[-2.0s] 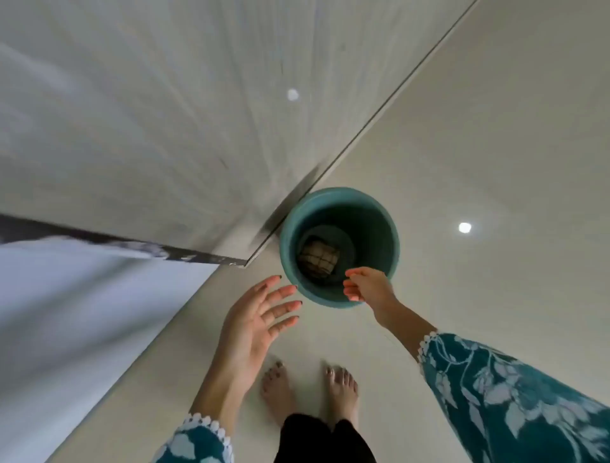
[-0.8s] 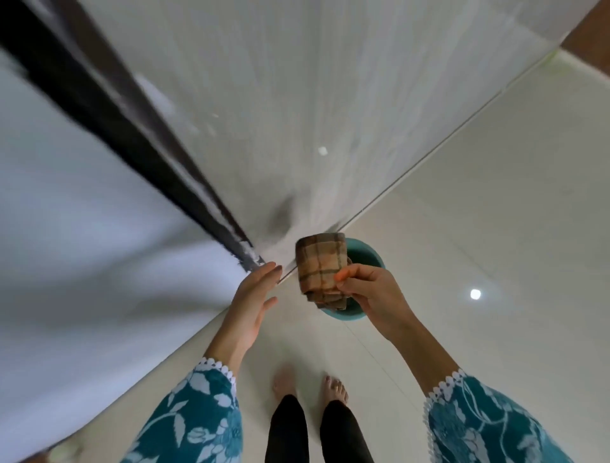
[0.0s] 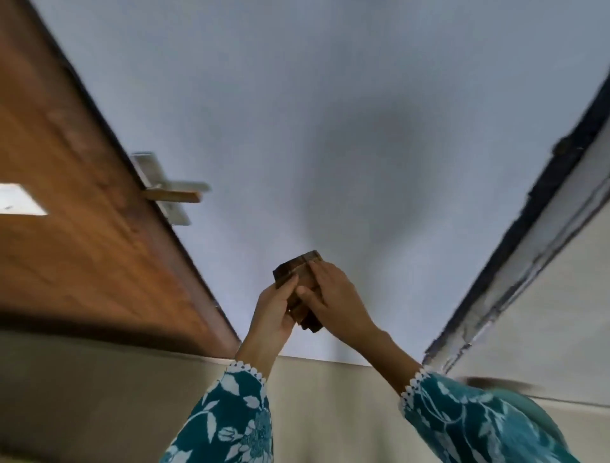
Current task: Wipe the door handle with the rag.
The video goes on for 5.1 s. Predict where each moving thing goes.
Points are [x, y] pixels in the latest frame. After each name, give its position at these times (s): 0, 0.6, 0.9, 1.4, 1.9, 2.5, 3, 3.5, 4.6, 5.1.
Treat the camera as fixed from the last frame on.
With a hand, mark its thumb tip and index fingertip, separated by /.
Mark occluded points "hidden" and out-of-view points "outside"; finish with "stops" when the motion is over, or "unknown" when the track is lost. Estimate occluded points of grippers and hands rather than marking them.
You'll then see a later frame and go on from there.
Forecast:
brown plaid rag: [299, 284] [161, 280] [166, 226] [157, 172] [146, 181] [151, 179] [171, 182] [191, 191] [186, 212] [168, 218]
left hand: [299, 276]/[308, 276] [153, 279]/[159, 268] [107, 243]/[107, 232] [75, 189]/[69, 171] [89, 163]/[70, 144] [91, 164]/[75, 144] [94, 167]/[73, 144] [96, 169]/[73, 144] [98, 170]/[73, 145] [106, 177]/[75, 148]
right hand: [297, 282]/[304, 261] [153, 274]/[164, 260] [160, 219]/[166, 213] [150, 166]/[152, 150] [167, 204]/[157, 180] [147, 191]/[149, 176] [183, 196]/[180, 184] [206, 206]/[199, 184] [195, 213]/[208, 197] [178, 215]/[184, 207]

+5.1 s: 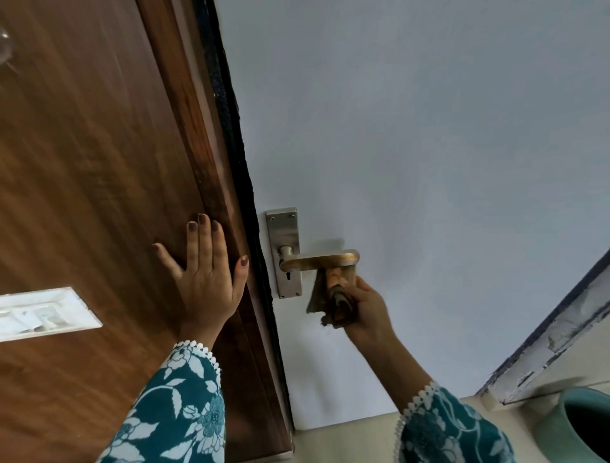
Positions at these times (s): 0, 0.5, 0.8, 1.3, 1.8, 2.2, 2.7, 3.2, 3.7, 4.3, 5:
brown plaid rag: [333, 293] [276, 297] [279, 297] [292, 300] [366, 287] [361, 279] [348, 276] [350, 279] [299, 287] [298, 284] [330, 326]
left hand: [242, 252]/[214, 217] [243, 254]/[215, 221] [242, 254]/[215, 220] [242, 255]/[216, 221] [242, 253]/[215, 220] [240, 252]/[214, 221] [240, 255]/[214, 222] [241, 254]/[213, 223] [241, 255]/[215, 224] [241, 255]/[215, 224] [253, 283]/[236, 249]
right hand: [336, 287]/[330, 274] [280, 288]/[270, 272] [278, 289]/[264, 273] [294, 295]/[284, 274] [369, 283]/[372, 265] [356, 281]/[371, 258] [341, 278]/[355, 263] [346, 275]/[358, 263] [296, 285]/[303, 268] [296, 281]/[304, 267] [331, 315]/[327, 294]

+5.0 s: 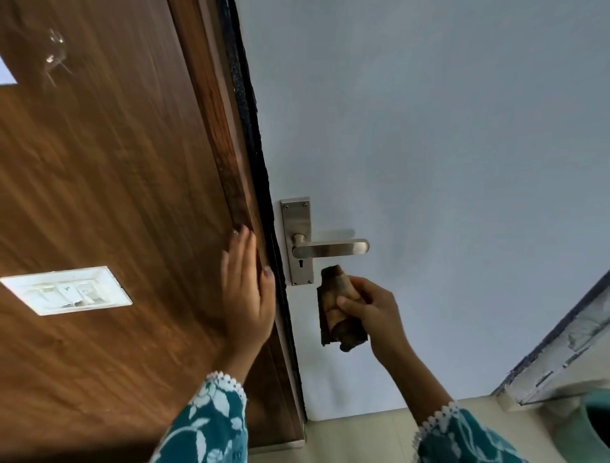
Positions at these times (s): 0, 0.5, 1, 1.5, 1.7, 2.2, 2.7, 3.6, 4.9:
brown plaid rag: [339, 308] [341, 303] [338, 293] [317, 244] [311, 243] [302, 244] [343, 243] [341, 246] [355, 260]
left hand: [267, 265]/[252, 233] [329, 291]/[338, 285] [309, 281]/[317, 274] [240, 203]/[215, 174] [250, 195]/[217, 166] [247, 198]/[216, 169] [251, 208]/[226, 177] [258, 215]/[232, 182] [255, 217]/[231, 185]
right hand: [340, 299]/[337, 279] [348, 284]/[338, 274] [349, 280]/[345, 281] [321, 271]/[320, 263] [307, 252]/[312, 232] [298, 253]/[297, 230] [346, 254]/[340, 229] [343, 263]/[337, 232] [361, 249]/[355, 243]

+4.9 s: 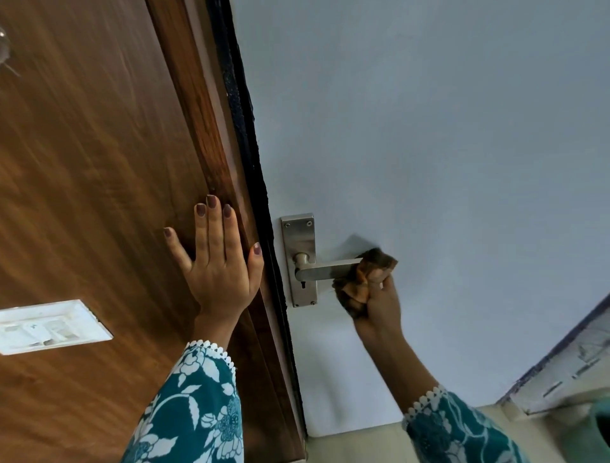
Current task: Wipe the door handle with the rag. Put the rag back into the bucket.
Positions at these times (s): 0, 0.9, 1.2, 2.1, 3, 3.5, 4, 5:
brown plaid rag: [364, 281] [335, 256] [298, 265] [322, 264] [371, 268] [395, 318] [392, 324] outside
left hand: [254, 239]/[225, 206] [253, 240]/[224, 204] [252, 239]/[225, 205] [254, 238]/[224, 204] [252, 241]/[223, 208] [283, 276]/[243, 235] [382, 303]/[392, 308] outside
right hand: [371, 269]/[364, 262] [332, 271]/[333, 233] [299, 275]/[298, 249] [313, 272]/[303, 252] [372, 273]/[366, 248] [403, 290]/[383, 297] [398, 299]/[386, 314] outside

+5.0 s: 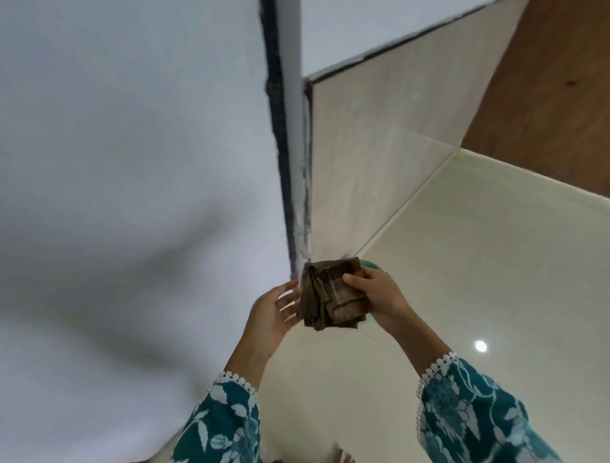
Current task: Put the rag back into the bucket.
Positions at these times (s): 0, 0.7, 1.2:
brown plaid rag: [334, 294] [407, 248] [363, 286]
left hand: [290, 288]/[300, 287] [364, 234]/[366, 238] [345, 270]/[348, 268]
right hand: [343, 279]/[339, 276] [413, 240]/[412, 239] [365, 279]/[367, 279]

